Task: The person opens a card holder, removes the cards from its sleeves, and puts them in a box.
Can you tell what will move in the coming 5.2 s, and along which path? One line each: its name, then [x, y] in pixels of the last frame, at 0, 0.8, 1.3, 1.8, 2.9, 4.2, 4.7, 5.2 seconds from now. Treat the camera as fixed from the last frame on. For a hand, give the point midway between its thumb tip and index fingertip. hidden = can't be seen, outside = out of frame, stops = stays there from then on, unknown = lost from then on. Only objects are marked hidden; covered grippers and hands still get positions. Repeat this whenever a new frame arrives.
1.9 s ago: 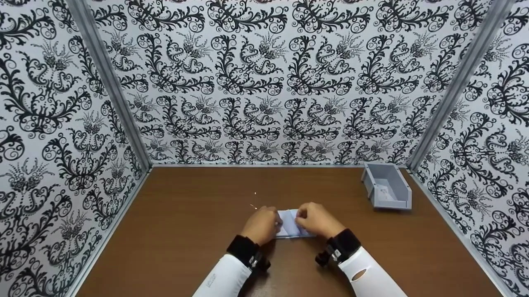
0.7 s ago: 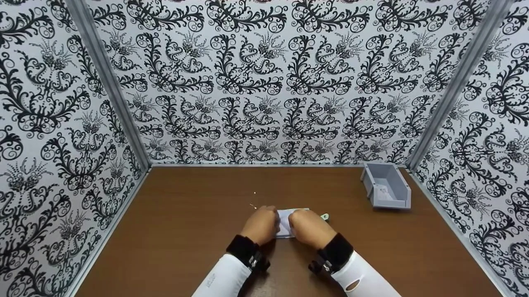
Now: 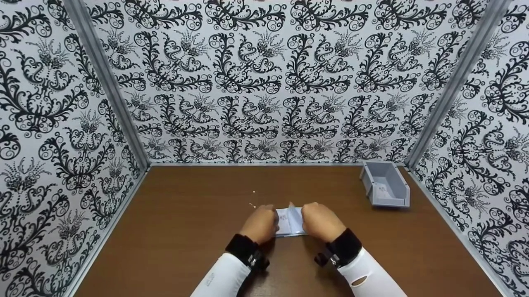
white card with pink print: [283, 221] [283, 221] [283, 221] [282, 222] [284, 220] [286, 219] [293, 215] [306, 202]
right hand: [309, 226] [315, 229] [293, 223] [295, 222] [294, 221] [293, 226] [302, 221] [315, 208]

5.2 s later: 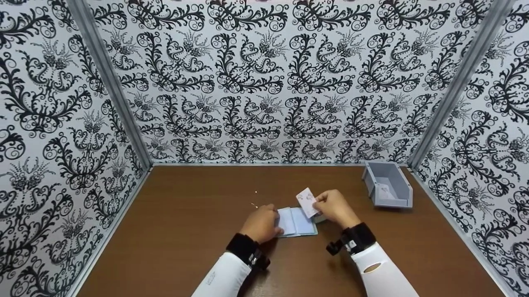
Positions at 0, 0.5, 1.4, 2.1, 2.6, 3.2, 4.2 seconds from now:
white card with pink print: [308, 202] [345, 180] [387, 172] [384, 187] stops
right hand: [317, 208] [354, 186] [397, 180] [394, 194] [395, 186] [345, 178] [304, 207]

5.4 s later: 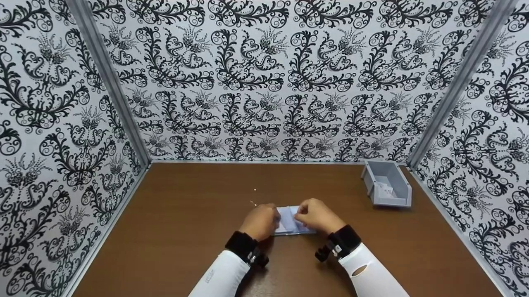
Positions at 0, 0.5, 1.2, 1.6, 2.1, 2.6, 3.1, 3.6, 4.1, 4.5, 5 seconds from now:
right hand: [298, 221] [286, 230] [289, 226] [293, 226] [301, 223] [311, 221] [314, 224] [298, 221] stops

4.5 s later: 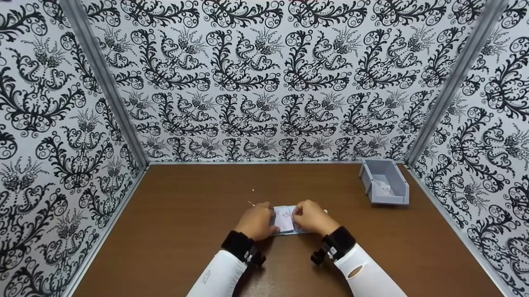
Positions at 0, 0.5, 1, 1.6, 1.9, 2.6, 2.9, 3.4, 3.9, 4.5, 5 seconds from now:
white card with pink print: [283, 219] [285, 218] [286, 218] [287, 217] [287, 217] [290, 216] [298, 211] [318, 191] [360, 168] [390, 170] [380, 182]
right hand: [296, 222] [294, 220] [294, 221] [296, 220] [294, 219] [296, 221] [304, 215] [326, 192] [365, 172] [394, 181] [387, 188]

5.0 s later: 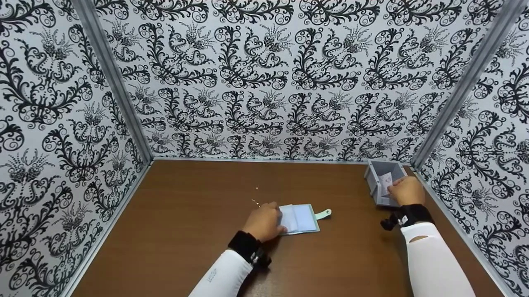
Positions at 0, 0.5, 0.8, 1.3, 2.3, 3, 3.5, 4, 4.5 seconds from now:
right hand: [393, 190] [395, 189] [390, 177] [326, 190] [302, 220] [302, 220] [293, 224] [290, 231] [292, 228]

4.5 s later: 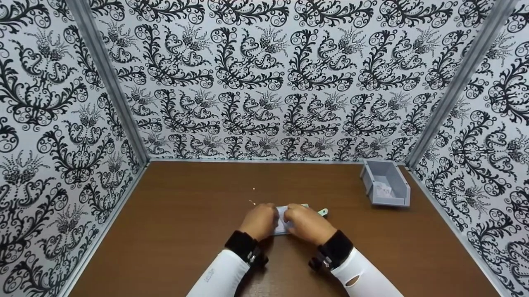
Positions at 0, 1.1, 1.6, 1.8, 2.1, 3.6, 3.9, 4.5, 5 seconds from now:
right hand: [289, 228] [306, 223] [315, 223] [316, 226] [316, 226] [295, 222] stops

